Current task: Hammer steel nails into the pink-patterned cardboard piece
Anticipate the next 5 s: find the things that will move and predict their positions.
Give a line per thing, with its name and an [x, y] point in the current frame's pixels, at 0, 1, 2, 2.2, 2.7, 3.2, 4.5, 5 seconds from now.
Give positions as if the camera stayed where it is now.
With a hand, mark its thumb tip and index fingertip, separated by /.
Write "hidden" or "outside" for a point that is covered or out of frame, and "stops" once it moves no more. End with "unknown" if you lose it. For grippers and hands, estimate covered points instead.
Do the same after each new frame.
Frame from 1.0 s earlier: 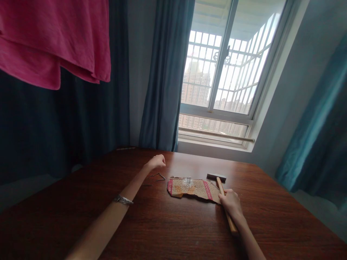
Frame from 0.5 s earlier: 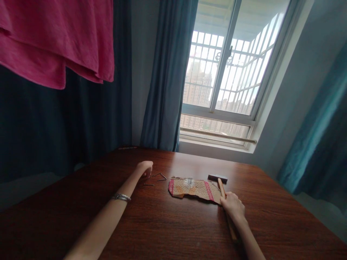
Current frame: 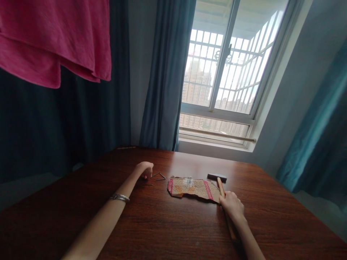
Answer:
wooden-handled hammer: [224, 196] [224, 197] [224, 197] [224, 197] [224, 197] [224, 197] [226, 196] [218, 191]
steel nail: [155, 176] [199, 188] [194, 179] stops
left hand: [156, 180]/[152, 176] [197, 191]/[198, 192] [186, 174]/[189, 171] [186, 175]/[190, 171] [193, 179]/[195, 173] [193, 179]/[194, 179] stops
right hand: [223, 196]/[223, 197] [202, 188]/[199, 187] [195, 177]/[193, 177] [195, 177]/[192, 178] [194, 180]/[192, 181] [194, 181]/[192, 182] [226, 197]/[227, 203] [220, 192]/[220, 201]

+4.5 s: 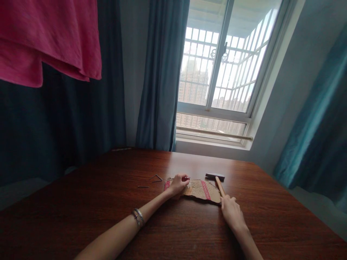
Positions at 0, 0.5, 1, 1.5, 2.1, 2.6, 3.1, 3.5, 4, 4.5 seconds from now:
wooden-handled hammer: [223, 196] [215, 191] [211, 193] [210, 194] stops
right hand: [223, 197]/[224, 203] [217, 193]/[217, 202] [213, 199]/[214, 207] [212, 200]/[214, 210] stops

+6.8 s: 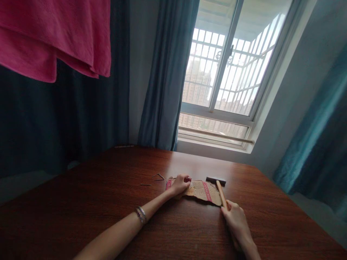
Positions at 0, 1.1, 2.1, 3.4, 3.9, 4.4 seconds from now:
steel nail: [145, 185] [145, 185] hidden [176, 184] [184, 190] [200, 179]
left hand: [189, 182]/[191, 182] [190, 182]/[192, 182] [153, 185]/[153, 187] [175, 188]/[177, 188] [181, 198]/[184, 198] [180, 163]/[184, 164]
right hand: [224, 207]/[221, 203] [226, 208]/[225, 205] [223, 204]/[221, 200] [191, 185]/[186, 190] [185, 187]/[181, 191] [200, 177]/[199, 177]

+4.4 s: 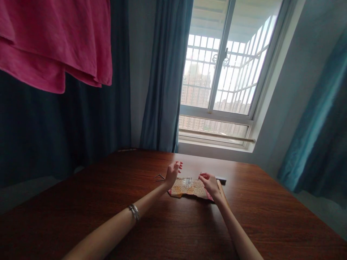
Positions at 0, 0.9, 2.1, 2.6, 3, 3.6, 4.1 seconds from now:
wooden-handled hammer: [224, 200] [224, 200] [224, 200] [224, 199] [224, 200] [225, 189] [217, 190]
steel nail: [199, 178] [193, 181] stops
left hand: [179, 163]/[183, 164] [188, 168]/[191, 172] [194, 179]/[195, 179] stops
right hand: [199, 176]/[199, 176] [195, 180]/[193, 179] [201, 180]/[199, 178] [221, 193]/[226, 190] [221, 195]/[224, 197] [218, 184]/[218, 185] [213, 185]/[207, 183]

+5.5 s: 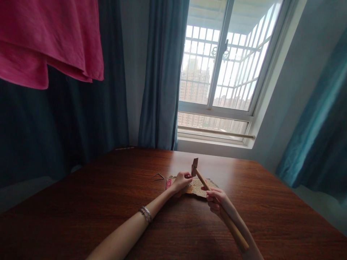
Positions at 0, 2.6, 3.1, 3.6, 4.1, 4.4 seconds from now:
wooden-handled hammer: [211, 194] hidden [210, 195] [216, 194] [225, 198] [226, 199]

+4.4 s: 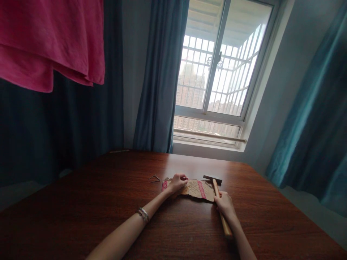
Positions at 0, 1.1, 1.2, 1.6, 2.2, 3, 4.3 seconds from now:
steel nail: [156, 182] [156, 182] [156, 182] [156, 182] [156, 182] [159, 175] [193, 192]
left hand: [187, 180]/[189, 181] [188, 181]/[189, 180] [189, 182]/[189, 179] [179, 169]/[179, 169] [153, 179]/[151, 181] [162, 173]/[162, 174] [194, 193]/[194, 194]
right hand: [216, 197]/[214, 198] [216, 197]/[218, 200] [216, 197]/[218, 200] [217, 193]/[220, 195] [215, 193]/[214, 191] [211, 190]/[209, 187] [195, 192]/[193, 192]

